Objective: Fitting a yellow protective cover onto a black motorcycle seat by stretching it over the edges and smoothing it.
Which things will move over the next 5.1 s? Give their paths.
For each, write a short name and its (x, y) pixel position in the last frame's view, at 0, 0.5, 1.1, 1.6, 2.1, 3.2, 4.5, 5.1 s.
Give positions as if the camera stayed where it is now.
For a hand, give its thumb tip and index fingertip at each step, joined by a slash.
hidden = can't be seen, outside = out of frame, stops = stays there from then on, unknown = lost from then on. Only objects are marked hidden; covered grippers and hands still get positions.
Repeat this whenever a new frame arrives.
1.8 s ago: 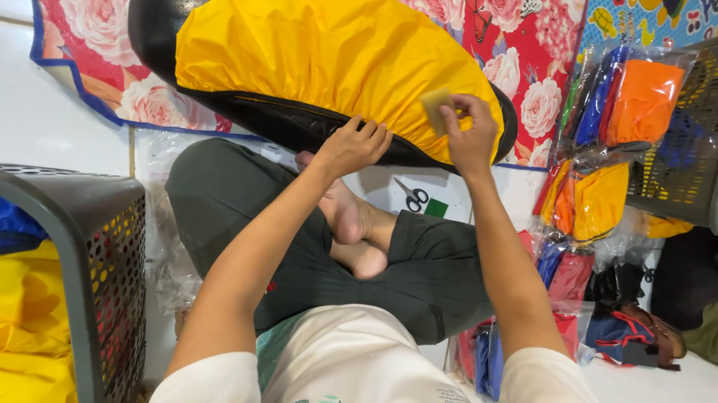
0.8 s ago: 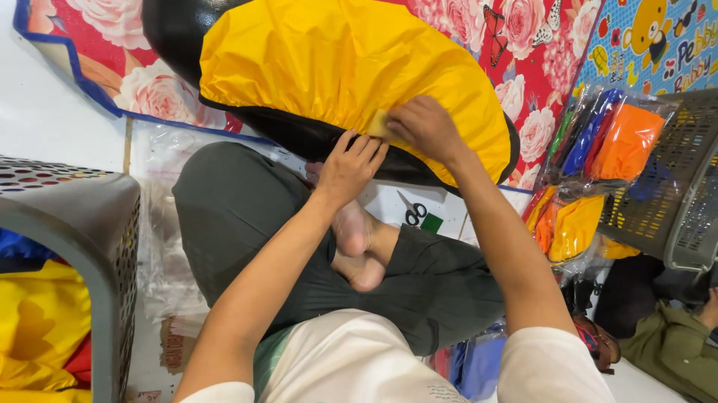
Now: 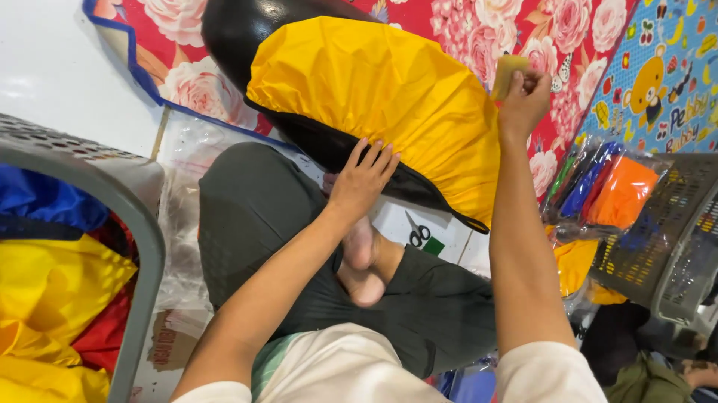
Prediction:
yellow seat cover with black trim: (376, 95) (378, 93) (371, 95) (378, 93) (380, 89) (390, 93) (396, 99) (390, 104)
small yellowish sponge: (509, 75) (465, 57) (481, 63) (403, 64) (372, 105) (350, 93) (359, 101) (348, 53)
left hand: (384, 175)/(397, 158) (380, 173)/(399, 153) (362, 172)/(386, 147) (346, 172)/(368, 135) (343, 170)/(360, 132) (278, 97)/(268, 91) (354, 138)/(354, 143) (353, 133)/(358, 138)
right hand: (509, 75)/(516, 74) (471, 55)/(471, 53) (485, 60)/(487, 60) (409, 56)/(411, 61) (383, 97)/(391, 98) (364, 97)/(367, 86) (380, 91)/(384, 90) (372, 51)/(368, 48)

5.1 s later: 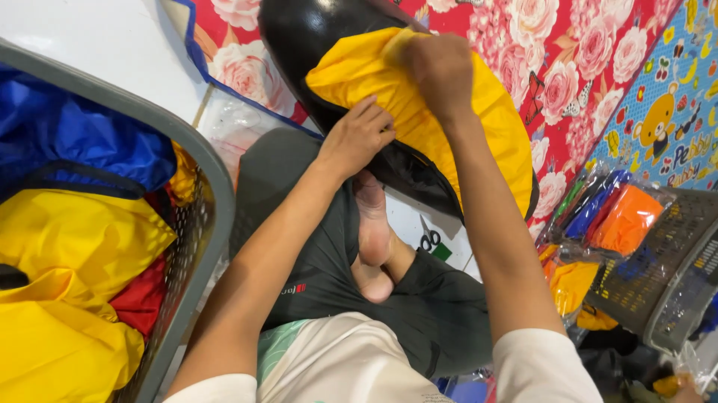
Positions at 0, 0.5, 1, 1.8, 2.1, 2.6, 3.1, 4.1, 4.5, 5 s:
yellow seat cover with black trim: (424, 103) (427, 103) (441, 116) (449, 140) (444, 142) (572, 194) (547, 171) (492, 121) (498, 144) (492, 145)
small yellowish sponge: (398, 48) (427, 17) (466, 241) hidden hidden (525, 269) stops
left hand: (385, 128)/(390, 133) (379, 128)/(388, 134) (354, 89)/(339, 61) (309, 102)/(301, 82) (299, 89)/(282, 73) (434, 181)/(421, 159) (486, 195)/(491, 149) (366, 104)/(359, 85) (346, 80)/(339, 61) (312, 78)/(299, 59)
right hand: (417, 49)/(413, 46) (432, 20)/(433, 18) (476, 240)/(472, 230) (491, 238)/(485, 238) (491, 238)/(489, 240) unknown

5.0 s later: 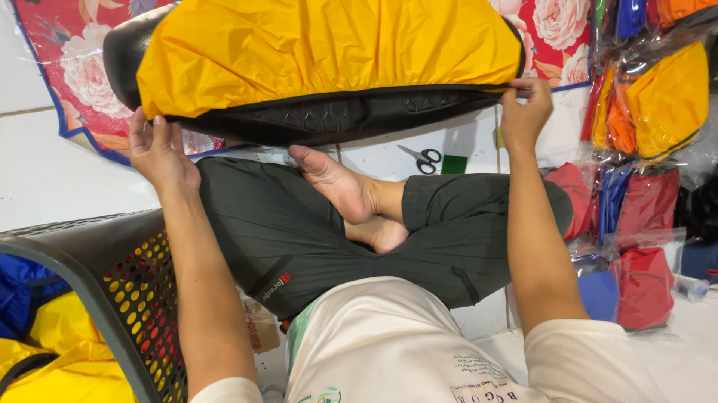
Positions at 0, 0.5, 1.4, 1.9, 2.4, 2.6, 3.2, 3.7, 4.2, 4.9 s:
yellow seat cover with black trim: (331, 47) (304, 57) (329, 44) (331, 36) (324, 34) (322, 35) (313, 39) (305, 38) (292, 20) (291, 40)
small yellowish sponge: (499, 138) (499, 138) (506, 132) (522, 86) (490, 4) (497, 5) (520, 6) outside (420, 28) outside
left hand: (158, 118)/(142, 112) (128, 129)/(111, 125) (361, 131)/(372, 114) (429, 117)/(454, 101) (421, 118)/(449, 107) (422, 119)/(449, 106) (422, 118)/(451, 104) (423, 121)/(449, 106) (417, 101)/(434, 87) (406, 109)/(418, 84)
right hand: (514, 92)/(513, 88) (472, 102)/(477, 101) (510, 136)/(523, 123) (506, 95)/(520, 68) (469, 39)/(470, 20) unknown

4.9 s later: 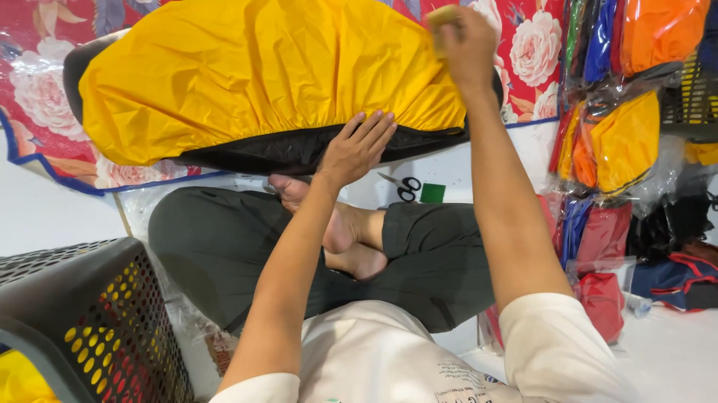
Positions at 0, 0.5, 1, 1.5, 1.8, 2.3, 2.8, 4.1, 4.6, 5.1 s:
yellow seat cover with black trim: (269, 76) (263, 78) (266, 75) (255, 77) (252, 77) (249, 81) (238, 85) (240, 83) (227, 88) (230, 86)
small yellowish sponge: (444, 27) (403, 93) (436, 41) (398, 32) (398, 18) (408, 12) (363, 7) (260, 129) (248, 115) (223, 128)
left hand: (385, 145)/(398, 124) (368, 149)/(385, 127) (357, 154)/(376, 129) (342, 150)/(365, 127) (340, 156)/(360, 130) (331, 163)/(356, 140) (312, 163)/(330, 138) (317, 161)/(297, 133) (300, 154)/(272, 128) (285, 144)/(265, 121)
right hand: (442, 31)/(437, 24) (405, 95)/(412, 76) (435, 44)/(439, 31) (401, 32)/(404, 18) (393, 20)/(388, 17) (406, 9)/outside (364, 11)/outside (259, 113)/(249, 106) (255, 102)/(240, 88) (218, 113)/(204, 103)

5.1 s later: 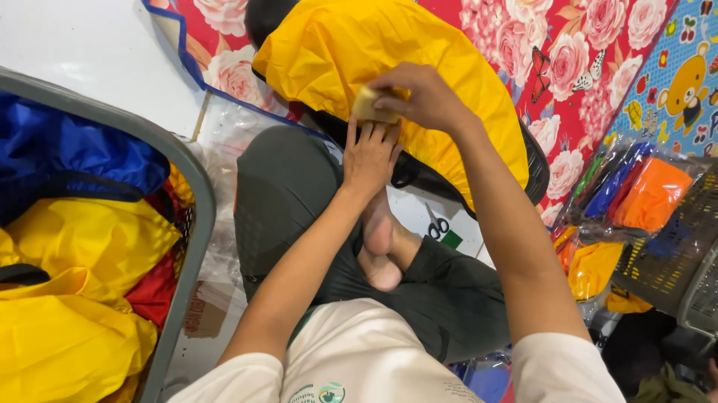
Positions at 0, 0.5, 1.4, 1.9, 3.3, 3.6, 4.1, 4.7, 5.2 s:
yellow seat cover with black trim: (395, 76) (390, 68) (393, 71) (424, 78) (437, 113) (441, 115) (483, 126) (493, 127) (500, 131)
small yellowish sponge: (376, 105) (372, 73) (353, 109) (323, 22) hidden hidden (505, 257) stops
left hand: (400, 144)/(399, 118) (311, 99)/(279, 62) (272, 68)/(256, 57) (271, 69)/(253, 62) (264, 70)/(246, 61) (276, 74)/(255, 68) (333, 91)/(310, 81) (355, 117)/(326, 98) (415, 172)/(415, 155)
right hand: (382, 91)/(376, 77) (382, 72)/(379, 54) (369, 86)/(365, 74) (324, 25)/(337, 31) (508, 221)/(491, 220) (500, 219)/(502, 216) (559, 221)/(571, 229) (519, 204)/(534, 204) (438, 184)/(454, 172)

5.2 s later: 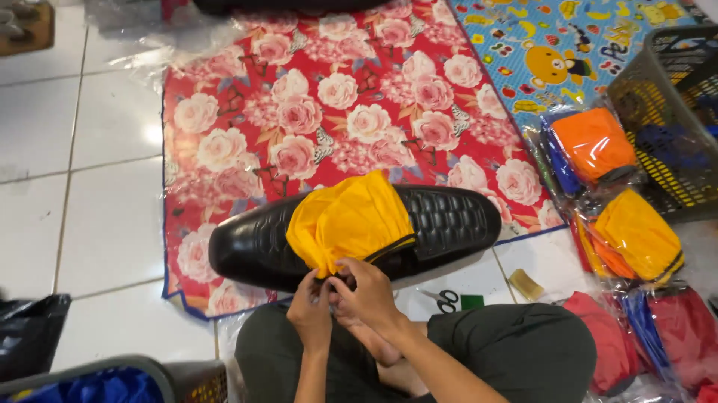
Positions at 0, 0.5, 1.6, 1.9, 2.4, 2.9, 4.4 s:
yellow seat cover with black trim: (350, 222) (348, 226) (328, 232) (325, 232) (329, 219) (339, 224) (355, 265)
left hand: (326, 282)/(314, 273) (329, 285)/(318, 272) (273, 286)/(264, 286) (271, 285)/(263, 284) (270, 259)/(259, 253) (273, 263)/(263, 255) (269, 247)/(255, 229)
right hand: (334, 281)/(338, 266) (330, 289)/(324, 264) (365, 276)/(391, 250) (382, 256)/(386, 240) (395, 240)/(394, 227) (391, 260)/(398, 252) (419, 311)/(425, 305)

